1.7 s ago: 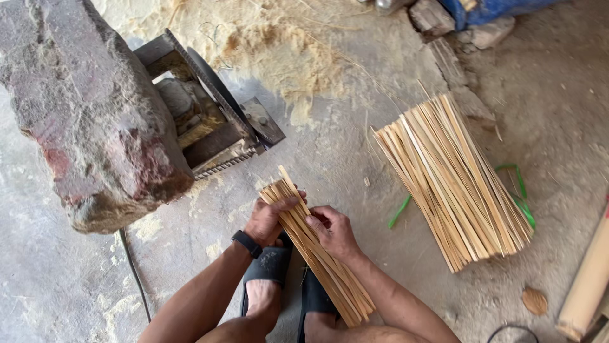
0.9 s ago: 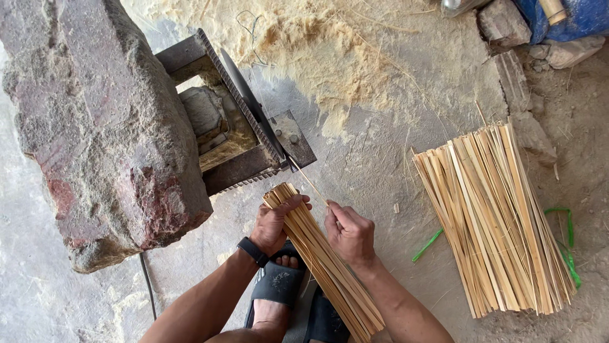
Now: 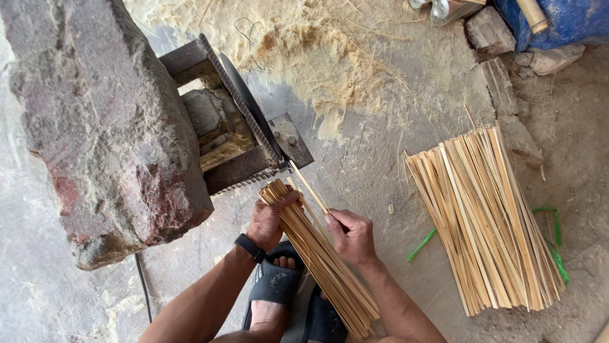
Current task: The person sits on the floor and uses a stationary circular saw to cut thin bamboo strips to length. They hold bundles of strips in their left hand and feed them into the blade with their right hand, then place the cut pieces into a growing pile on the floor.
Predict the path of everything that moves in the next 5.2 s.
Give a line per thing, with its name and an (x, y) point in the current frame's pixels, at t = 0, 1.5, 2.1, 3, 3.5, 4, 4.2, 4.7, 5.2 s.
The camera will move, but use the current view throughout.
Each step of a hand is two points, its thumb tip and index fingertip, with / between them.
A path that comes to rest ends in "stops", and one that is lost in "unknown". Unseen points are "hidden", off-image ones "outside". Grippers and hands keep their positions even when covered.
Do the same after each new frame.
handheld bundle of bamboo strips: (318, 258) (320, 245) stops
flat bamboo strip: (341, 229) (334, 214) (338, 215) (363, 220) stops
flat bamboo strip: hidden hidden hidden (332, 212) (368, 234) stops
left hand: (294, 198)/(295, 192) (294, 184)/(298, 180) (294, 186)/(296, 184) (294, 190)/(297, 186) (294, 196)/(300, 184) (298, 192)/(300, 184) (296, 189)/(302, 186) (293, 186)/(297, 183) (293, 187)/(296, 184)
right hand: (327, 215)/(323, 210) (310, 190)/(311, 181) (322, 195)/(321, 187) (304, 185)/(303, 178) (314, 194)/(312, 187) (315, 194)/(313, 186) (323, 210)/(324, 196) (318, 199)/(319, 198) (309, 187)/(310, 187)

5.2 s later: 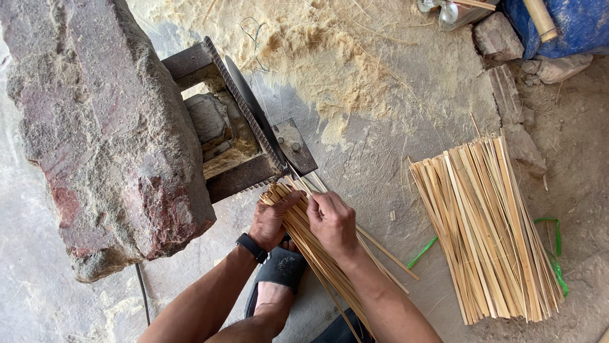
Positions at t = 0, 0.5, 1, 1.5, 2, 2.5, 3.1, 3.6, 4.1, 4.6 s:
thin bamboo sliver: hidden hidden hidden hidden hidden (340, 221) (398, 203) stops
right hand: (312, 197)/(313, 197) (318, 201)/(319, 198) (310, 196)/(309, 191) (329, 215)/(333, 204) (314, 200)/(312, 194) (325, 208)/(324, 202) (329, 212)/(326, 207) (306, 193)/(305, 188) (322, 207)/(320, 199) (316, 199)/(315, 191)

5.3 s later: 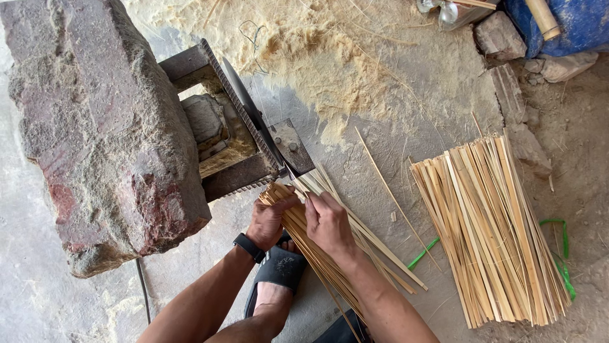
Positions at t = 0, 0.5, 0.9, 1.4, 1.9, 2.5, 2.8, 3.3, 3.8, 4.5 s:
right hand: (309, 203)/(308, 197) (321, 207)/(321, 200) (317, 206)/(315, 201) (323, 210)/(325, 200) (313, 200)/(311, 192) (323, 222)/(325, 208) (311, 200)/(310, 191) (321, 214)/(327, 202) (307, 196)/(306, 186) (323, 218)/(321, 213)

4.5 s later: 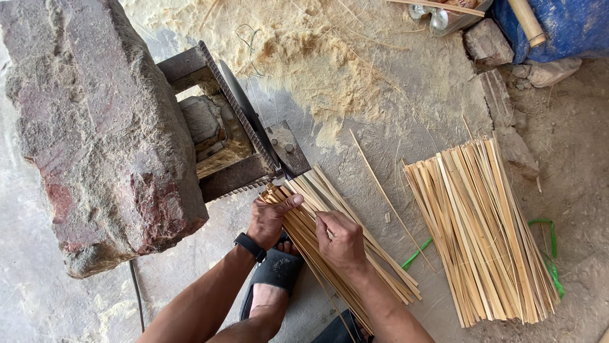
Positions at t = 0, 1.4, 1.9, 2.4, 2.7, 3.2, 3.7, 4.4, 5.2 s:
right hand: (319, 218)/(317, 213) (299, 192)/(298, 186) (323, 219)/(325, 208) (297, 191)/(297, 182) (321, 212)/(323, 203) (300, 193)/(299, 185) (320, 215)/(318, 208) (297, 192)/(298, 186) (324, 219)/(325, 206)

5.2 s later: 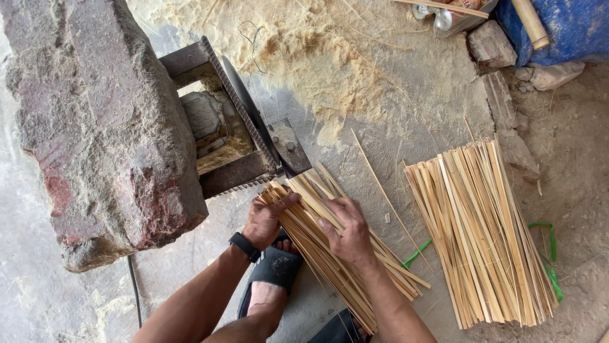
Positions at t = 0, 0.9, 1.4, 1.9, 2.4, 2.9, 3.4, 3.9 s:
right hand: (323, 218)/(325, 205) (296, 188)/(298, 185) (325, 212)/(322, 210) (305, 197)/(305, 197) (311, 199)/(314, 198) (309, 199)/(310, 194) (308, 197)/(308, 194) (322, 208)/(320, 206)

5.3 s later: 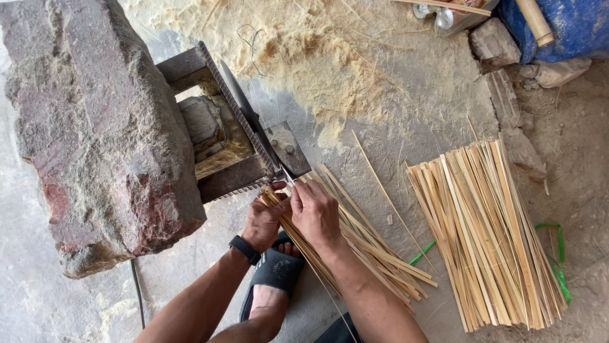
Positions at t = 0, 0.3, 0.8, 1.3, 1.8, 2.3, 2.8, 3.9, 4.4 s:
left hand: (290, 201)/(287, 184) (292, 200)/(290, 201) (290, 206)/(289, 191) (287, 201)/(290, 192) (293, 199)/(293, 199) (289, 202)/(291, 191) stops
right hand: (294, 190)/(295, 186) (325, 217)/(326, 209) (314, 208)/(312, 203) (301, 193)/(302, 190) (320, 218)/(325, 208) (298, 194)/(297, 184) (321, 219)/(319, 210) (312, 225)/(314, 216) (296, 192)/(297, 189)

